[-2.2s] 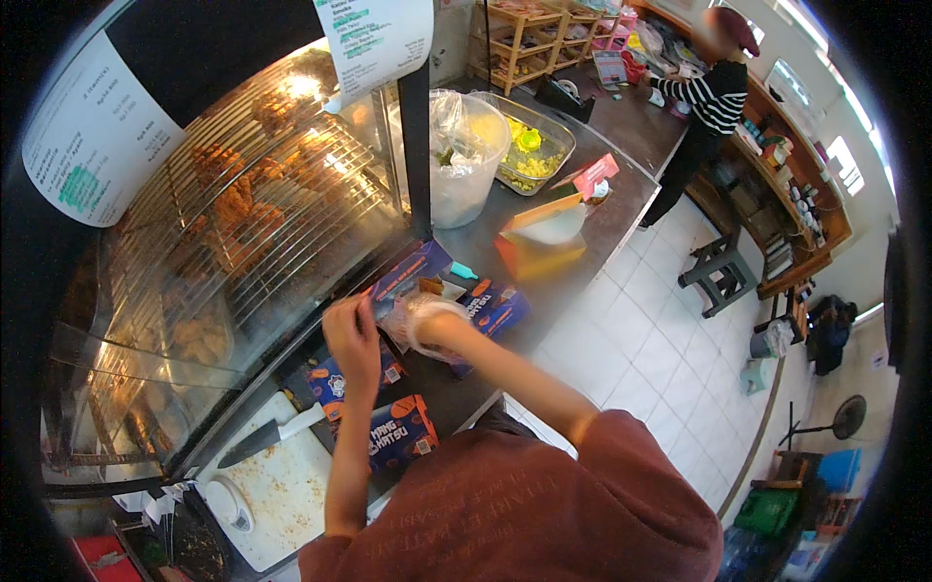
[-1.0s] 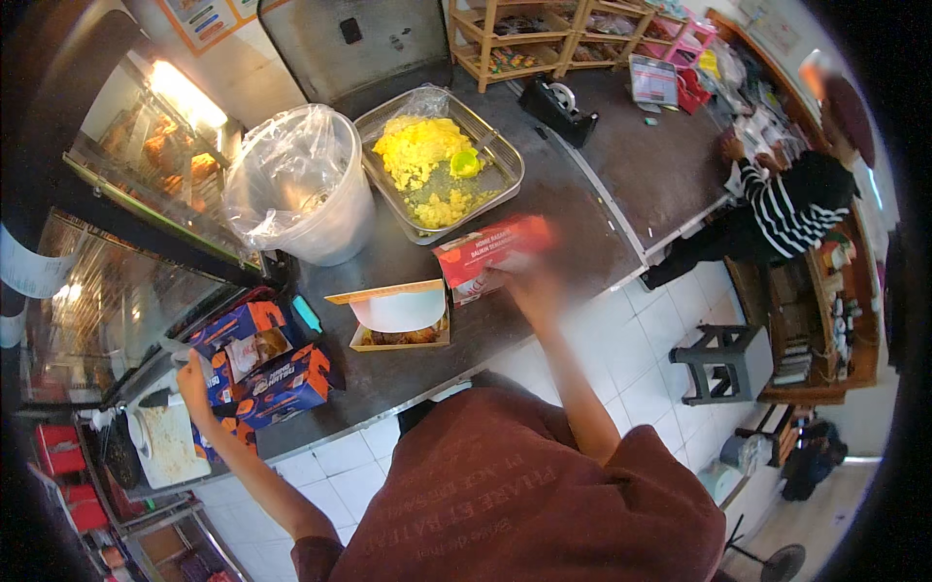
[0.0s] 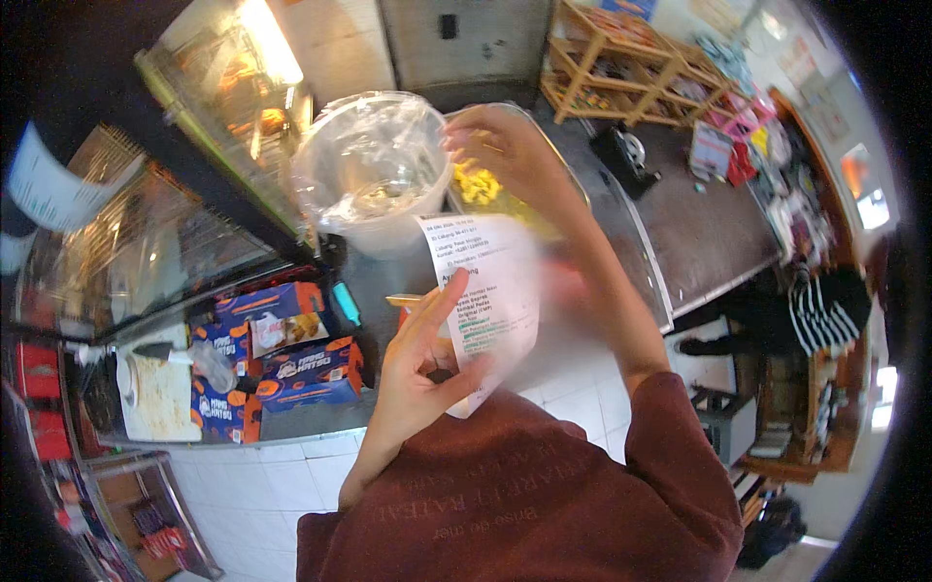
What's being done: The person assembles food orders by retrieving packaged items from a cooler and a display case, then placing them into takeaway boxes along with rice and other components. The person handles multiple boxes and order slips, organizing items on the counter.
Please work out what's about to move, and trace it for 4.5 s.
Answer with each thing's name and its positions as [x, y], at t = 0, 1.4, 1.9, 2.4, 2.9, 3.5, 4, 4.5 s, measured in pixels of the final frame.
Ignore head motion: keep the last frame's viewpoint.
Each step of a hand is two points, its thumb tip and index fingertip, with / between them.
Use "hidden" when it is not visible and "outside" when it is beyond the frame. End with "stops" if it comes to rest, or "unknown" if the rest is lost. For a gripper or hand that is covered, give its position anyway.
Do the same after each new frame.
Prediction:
red takeaway box: [550, 288] [544, 283] [561, 271] [556, 265] [567, 260] [551, 268] [551, 268] [560, 265]
order slip: [485, 303] [550, 228] [582, 209] [574, 191] [617, 182] [634, 274] [640, 274] [664, 282]
green sauce packet: hidden [639, 338] [587, 274] hidden hidden hidden hidden hidden
left hand: [485, 367]/[457, 277] [536, 284]/[541, 243] [564, 251]/[558, 219] [562, 241]/[554, 202] [601, 237]/[578, 184] [630, 295]/[606, 267] [633, 299]/[611, 270] [528, 298]/[524, 264]
right hand: [448, 150]/[441, 144] [605, 310]/[603, 323] [635, 131]/[630, 130] [648, 26]/[651, 20] [630, 252]/[620, 253] [629, 280]/[632, 286] [624, 263]/[628, 260] [598, 243]/[582, 217]

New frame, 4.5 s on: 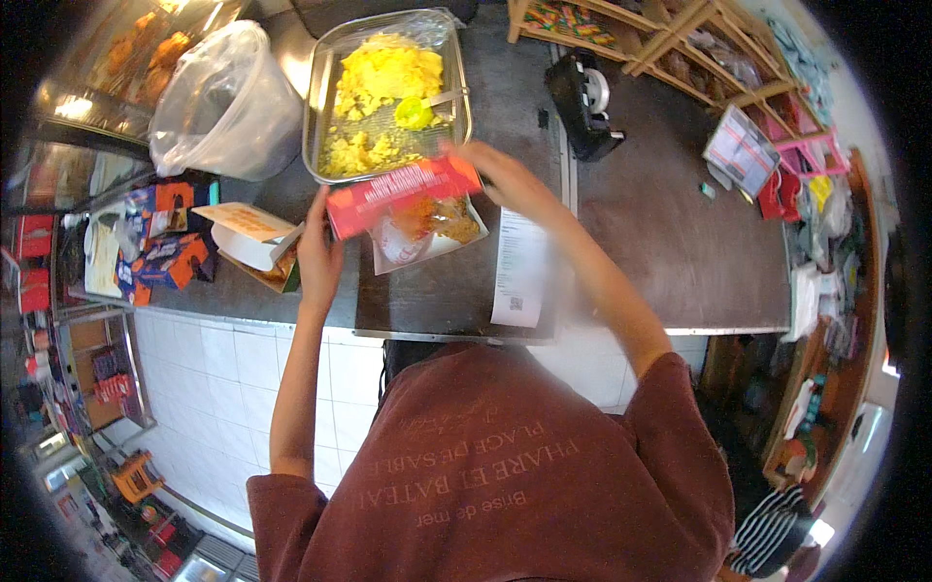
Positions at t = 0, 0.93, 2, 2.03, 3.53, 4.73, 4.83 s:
red takeaway box: [412, 208] [400, 235] [493, 179] [498, 188] [650, 233] stops
order slip with green highlights: [248, 249] [248, 249] hidden hidden [256, 247] [206, 241] [197, 238]
left hand: [338, 235]/[332, 196] [361, 243]/[365, 233] [440, 191]/[471, 186] [436, 198]/[471, 195] [278, 281]/[271, 254] [132, 254]/[142, 236] [124, 255]/[133, 236]
right hand: [476, 195]/[448, 153] [621, 104]/[611, 127] [514, 242]/[537, 240] [509, 255]/[537, 244] [478, 229]/[476, 221] [264, 106]/[281, 91] [211, 95]/[221, 85]

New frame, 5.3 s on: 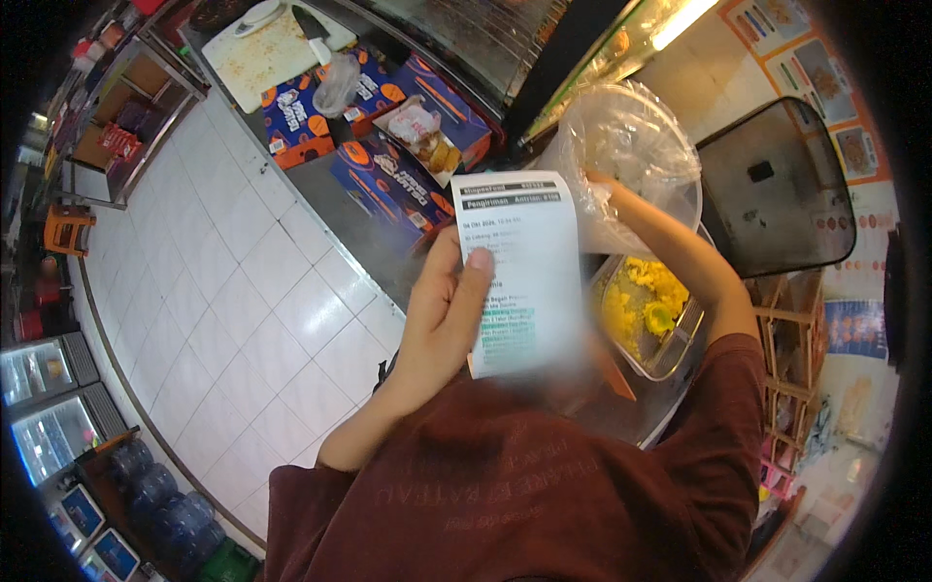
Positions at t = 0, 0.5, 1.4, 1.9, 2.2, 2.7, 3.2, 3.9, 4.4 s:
white, orange and green takeaway box: [609, 371] [609, 371] [609, 371] [609, 371] [609, 371] [582, 370] [570, 337] [528, 306] [528, 306]
order slip with green highlights: [517, 274] [569, 303] [617, 306] [603, 307] [556, 305] [586, 278] [547, 295] [572, 316] [613, 373]
green plastic scoop: [660, 316] [660, 316] [675, 307] [631, 303] [622, 320] [658, 368] [588, 355] [667, 284] [619, 302]
left hand: [485, 255]/[500, 231] [538, 279]/[555, 253] [606, 276]/[607, 254] [591, 279]/[590, 257] [545, 283]/[533, 237] [571, 322]/[579, 299] [586, 279]/[570, 277] [551, 271]/[570, 262] [583, 318]/[619, 303]
right hand: [597, 199]/[587, 190] [612, 183]/[606, 166] [685, 320]/[688, 326] [626, 331]/[627, 333] [642, 339]/[636, 341] [674, 399]/[665, 411] [578, 403]/[590, 385] [670, 300]/[669, 300] [627, 330]/[628, 331]

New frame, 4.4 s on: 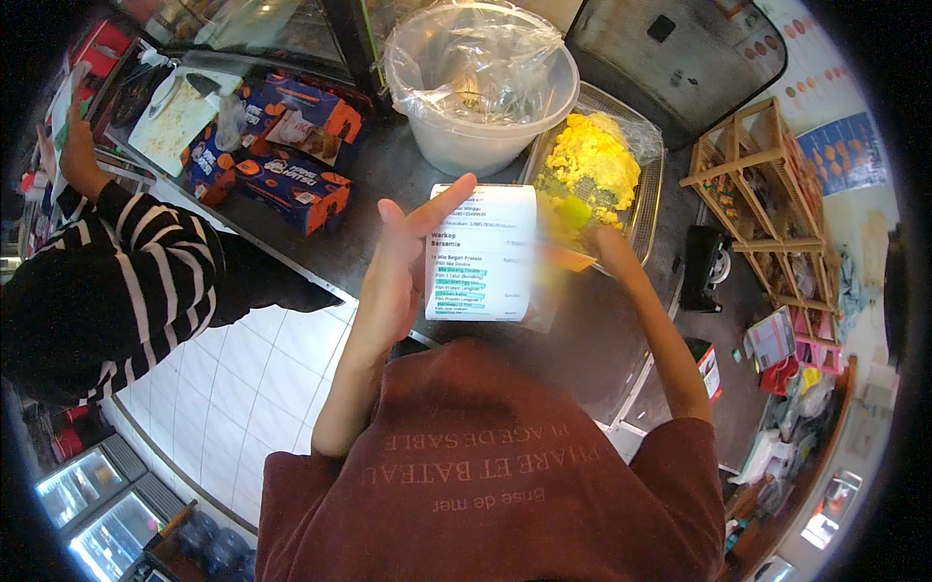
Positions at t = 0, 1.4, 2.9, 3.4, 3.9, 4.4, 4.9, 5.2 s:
order slip with green highlights: [481, 253] [422, 183] [572, 295] [668, 371] [702, 366] [697, 366] [687, 368] [666, 353]
green plastic scoop: [571, 215] [540, 295] [584, 185] stops
left hand: [380, 198]/[469, 182] [451, 237]/[442, 193] [532, 318]/[594, 255] [580, 449]/[576, 431] [598, 485]/[590, 470] [594, 496]/[587, 470] [587, 503]/[579, 485] [609, 475]/[605, 455]
right hand: [584, 239]/[588, 240] [570, 322]/[566, 337] [629, 333]/[635, 311] [679, 393]/[705, 357] [715, 387]/[739, 351] [710, 385]/[732, 349] [703, 382]/[721, 346] [680, 367]/[695, 326]

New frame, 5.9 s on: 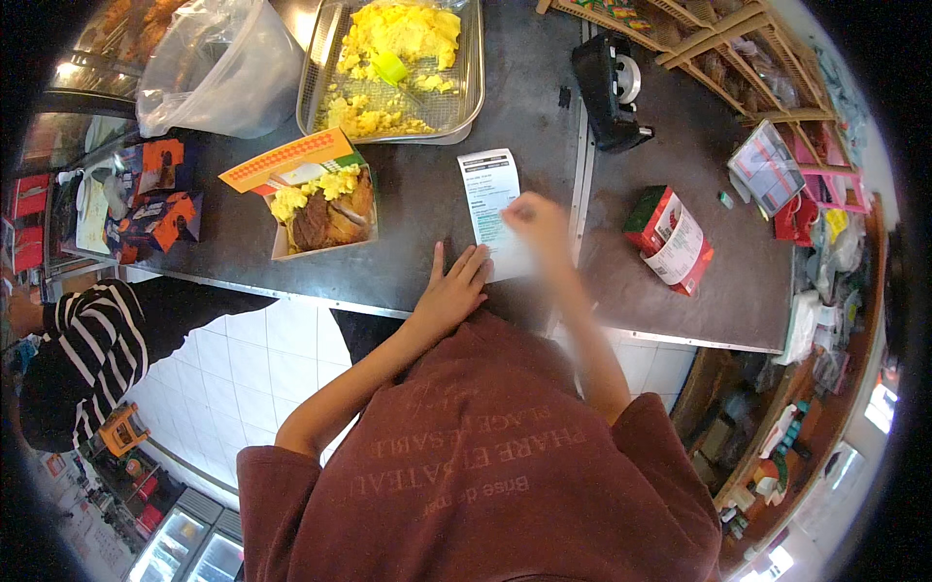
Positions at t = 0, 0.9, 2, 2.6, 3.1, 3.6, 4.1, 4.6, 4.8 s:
white, orange and green takeaway box: [313, 196] [316, 193] [363, 253] [347, 279] [319, 316] [336, 244] [370, 200] [416, 289] [384, 215]
left hand: [479, 296]/[484, 263] [265, 188]/[214, 197] [323, 302]/[327, 283] [335, 322]/[330, 316] [301, 360]/[304, 341] [294, 312]/[312, 283] [321, 266]/[343, 243] [349, 332]/[365, 303] [331, 270]/[331, 239]
right hand: [504, 218]/[511, 212] [354, 172]/[387, 123] [418, 246]/[391, 236] [426, 261]/[413, 245] [638, 92]/[629, 118] [619, 161]/[610, 182] [402, 244]/[451, 258] [496, 230]/[519, 183] [497, 241]/[519, 195]

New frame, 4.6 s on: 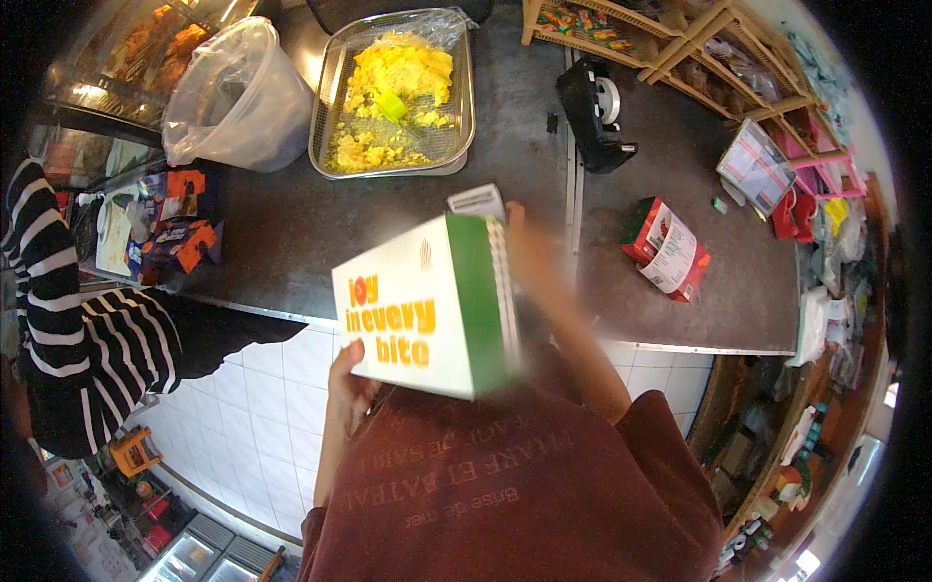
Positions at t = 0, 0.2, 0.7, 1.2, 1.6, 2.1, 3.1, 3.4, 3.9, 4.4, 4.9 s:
white, orange and green takeaway box: [419, 306] [385, 238] [446, 217] [529, 221] [514, 225] [533, 232] stops
order slip with green highlights: [479, 207] [479, 207] [593, 241] [543, 230] [420, 259] [306, 279] [306, 279] [306, 279] hidden hidden hidden
open blue katsu box: [175, 195] [175, 195] [175, 195] [175, 195] [175, 195] [186, 179] [272, 184] [238, 190] [210, 194] stops
closed blue katsu box: [181, 243] [181, 243] [181, 243] [181, 243] [181, 243] [156, 250] [215, 258] stops
left hand: [358, 344]/[374, 320] [342, 288]/[342, 262] [420, 243]/[397, 213] [452, 244]/[437, 220] [217, 299]/[206, 290] [159, 235]/[158, 216] [171, 237]/[173, 210] [102, 195]/[110, 182] unknown
right hand: [497, 252]/[515, 207] [498, 262]/[516, 218] [596, 271]/[608, 202] [556, 257]/[563, 212] [426, 196]/[421, 182] [238, 206]/[234, 197] [331, 229]/[330, 221] [304, 176]/[311, 173] [209, 79]/[214, 83] [299, 109]/[301, 106] [306, 112]/[306, 110]

